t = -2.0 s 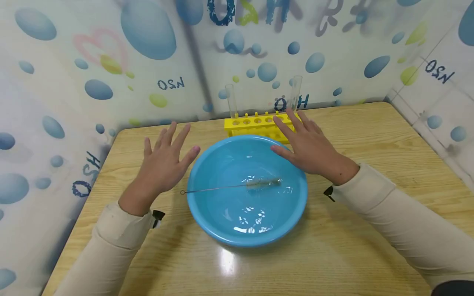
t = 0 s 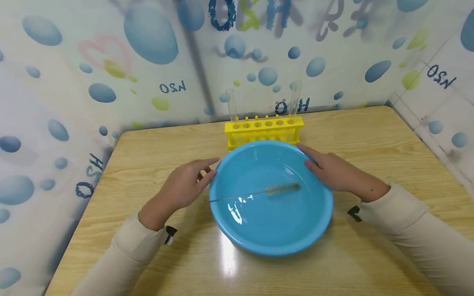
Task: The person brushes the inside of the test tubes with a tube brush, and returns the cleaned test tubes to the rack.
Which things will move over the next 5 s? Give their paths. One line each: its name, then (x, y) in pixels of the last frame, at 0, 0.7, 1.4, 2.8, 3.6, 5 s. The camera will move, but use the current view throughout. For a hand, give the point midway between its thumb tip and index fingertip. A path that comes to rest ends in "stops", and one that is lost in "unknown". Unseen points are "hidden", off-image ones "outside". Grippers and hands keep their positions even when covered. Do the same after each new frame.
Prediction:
wire test tube brush: (252, 194) (252, 194) (252, 194) (251, 191) (220, 183) (216, 170)
clear glass test tube: (293, 109) (293, 109) (291, 106) (310, 157) (318, 166) (315, 169)
left hand: (214, 166) (211, 194) (214, 203) (206, 197) (175, 176) (156, 162)
right hand: (297, 154) (294, 113) (287, 107) (296, 158) (296, 166) (297, 172)

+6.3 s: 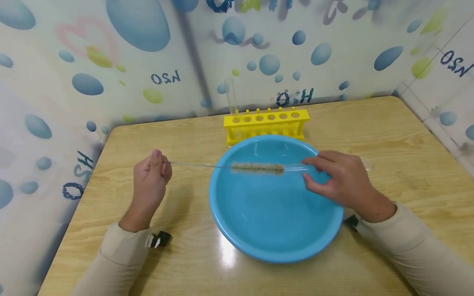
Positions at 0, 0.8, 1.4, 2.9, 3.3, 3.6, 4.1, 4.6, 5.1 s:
wire test tube brush: (217, 166) (230, 170) (240, 170) (270, 171) (280, 172) (288, 172) (299, 172) (304, 173) (300, 169)
left hand: (158, 164) (169, 170) (179, 175) (216, 178) (227, 182) (234, 185) (246, 186) (253, 185) (247, 177)

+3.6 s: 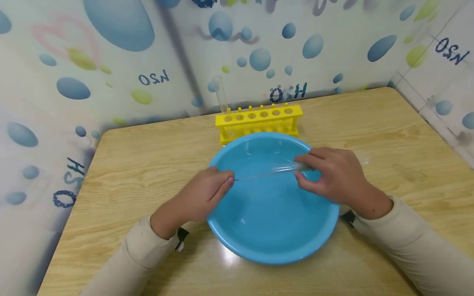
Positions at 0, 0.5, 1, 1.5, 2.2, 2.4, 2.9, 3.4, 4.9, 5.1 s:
wire test tube brush: (281, 171) (293, 171) (298, 171) (294, 168) (287, 170) stops
clear glass test tube: (321, 164) (319, 165) (317, 166) (316, 164) (310, 166) (310, 166) (309, 167) stops
left hand: (227, 187) (239, 187) (247, 186) (240, 178) (231, 177) (231, 178) (233, 178) (230, 182) (229, 188) (233, 185)
right hand: (293, 168) (292, 170) (290, 173) (288, 169) (285, 171) (285, 171) (283, 171) (279, 173) stops

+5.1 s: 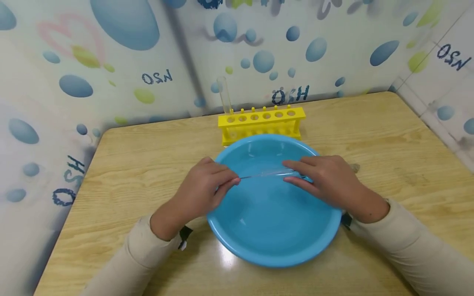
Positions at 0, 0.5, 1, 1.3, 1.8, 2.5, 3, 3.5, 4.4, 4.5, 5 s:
wire test tube brush: (290, 173) (291, 173) (291, 173) (289, 175) (291, 173) (289, 175) (289, 171) (285, 173) (270, 176) (266, 177) (255, 179)
left hand: (235, 186) (235, 185) (237, 187) (236, 186) (233, 185) (235, 184) (231, 183) (230, 181) (217, 188) (214, 189) (202, 193)

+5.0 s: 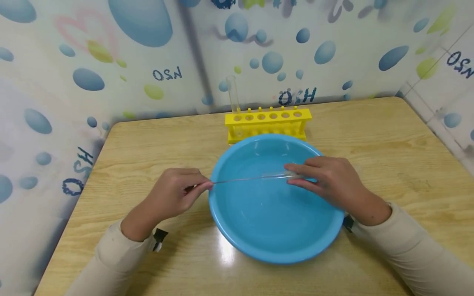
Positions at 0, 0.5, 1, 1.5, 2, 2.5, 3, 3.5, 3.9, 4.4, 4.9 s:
wire test tube brush: (260, 178) (247, 180) (244, 177) (238, 179) (240, 176) (243, 174) (245, 174) (259, 180) (275, 177) (291, 173) (293, 172)
left hand: (208, 188) (195, 191) (192, 188) (186, 190) (188, 188) (193, 186) (196, 188) (210, 197) (222, 189) (238, 183) (241, 180)

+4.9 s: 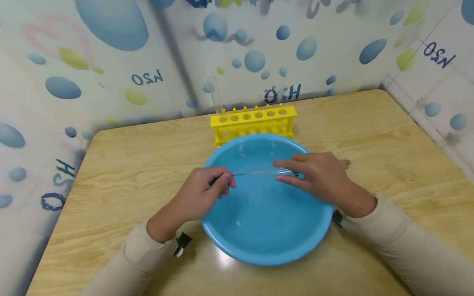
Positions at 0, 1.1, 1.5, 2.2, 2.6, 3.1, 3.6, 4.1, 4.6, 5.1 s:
left hand: (228, 182) (220, 187) (225, 187) (228, 177) (229, 184) stops

